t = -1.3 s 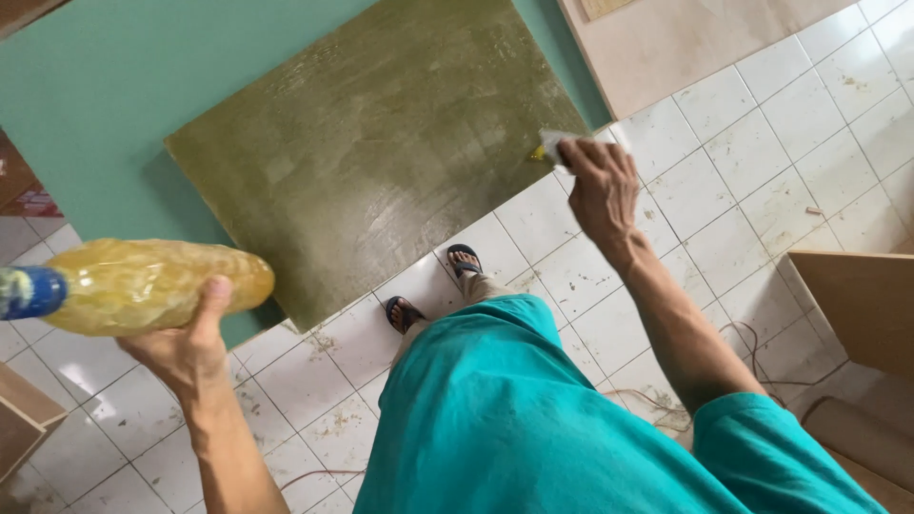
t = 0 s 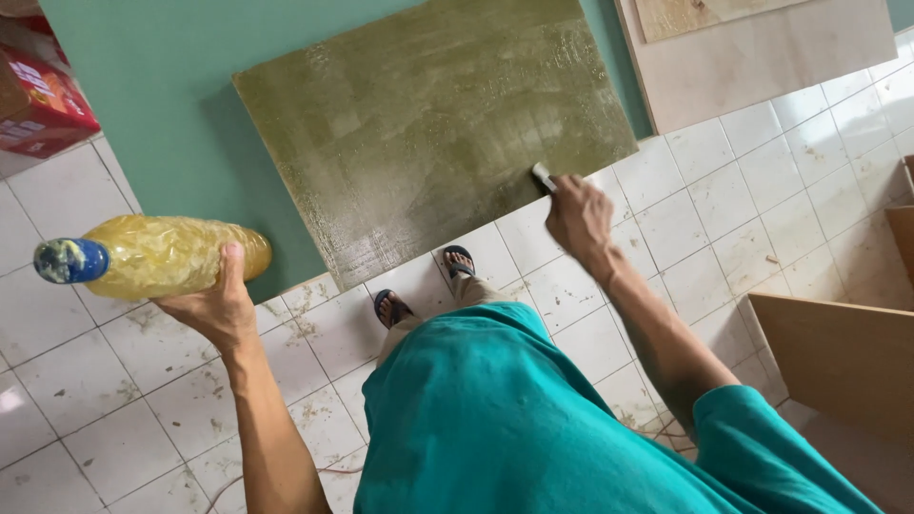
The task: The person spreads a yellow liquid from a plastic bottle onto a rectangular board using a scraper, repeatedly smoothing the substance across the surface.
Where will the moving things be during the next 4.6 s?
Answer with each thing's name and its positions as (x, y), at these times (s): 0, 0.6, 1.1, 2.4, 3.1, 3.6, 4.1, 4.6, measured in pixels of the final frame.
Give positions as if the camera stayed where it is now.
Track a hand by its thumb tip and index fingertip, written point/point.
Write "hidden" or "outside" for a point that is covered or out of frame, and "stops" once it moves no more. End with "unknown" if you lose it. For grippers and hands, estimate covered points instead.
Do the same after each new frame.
plastic bottle of yellow liquid with blue cap: (157, 257) (159, 252) (160, 249) (179, 239) (178, 245) (180, 252) (182, 246) (190, 248)
dark flat scraper: (544, 178) (578, 141) (437, 214) (510, 150) (421, 227) (536, 147) (389, 168) (376, 185)
left hand: (224, 244)/(132, 245) (244, 239)/(162, 245) (245, 236)/(157, 243) (242, 242)/(153, 242) (246, 247)/(159, 249) (256, 247)/(174, 242) (254, 253)/(179, 251) (256, 240)/(171, 245)
right hand: (562, 192)/(554, 187) (579, 151)/(584, 162) (441, 227)/(449, 233) (515, 163)/(519, 171) (415, 227)/(426, 244) (536, 156)/(547, 171) (400, 184)/(415, 189) (379, 214)/(388, 211)

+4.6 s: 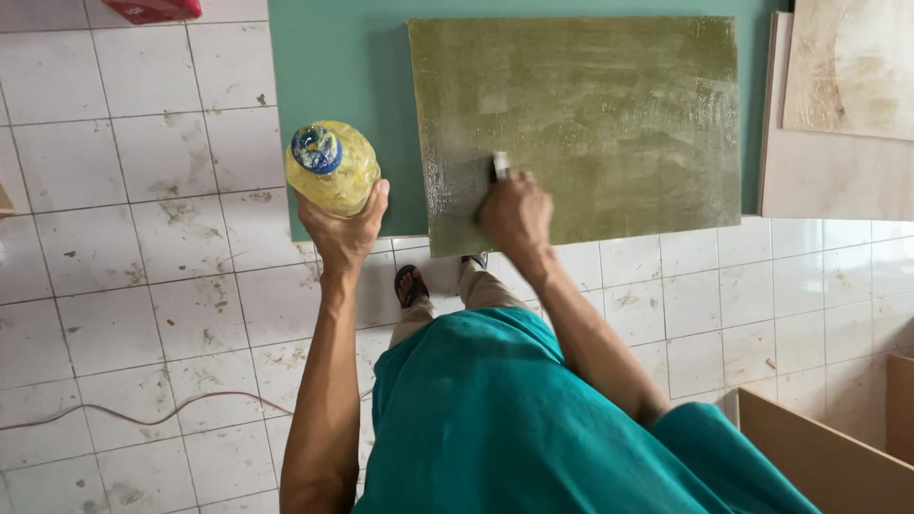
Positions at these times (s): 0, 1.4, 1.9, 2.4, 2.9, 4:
plastic bottle of yellow liquid with blue cap: (331, 168) (340, 170) (344, 160) stops
dark flat scraper: (498, 170) (404, 43) (429, 213) (448, 213) (531, 217) (427, 229)
right hand: (491, 197)/(497, 198) (427, 46)/(410, 44) (463, 203)/(422, 204) (474, 212)/(443, 212) (518, 228)/(524, 239) (435, 254)/(443, 259)

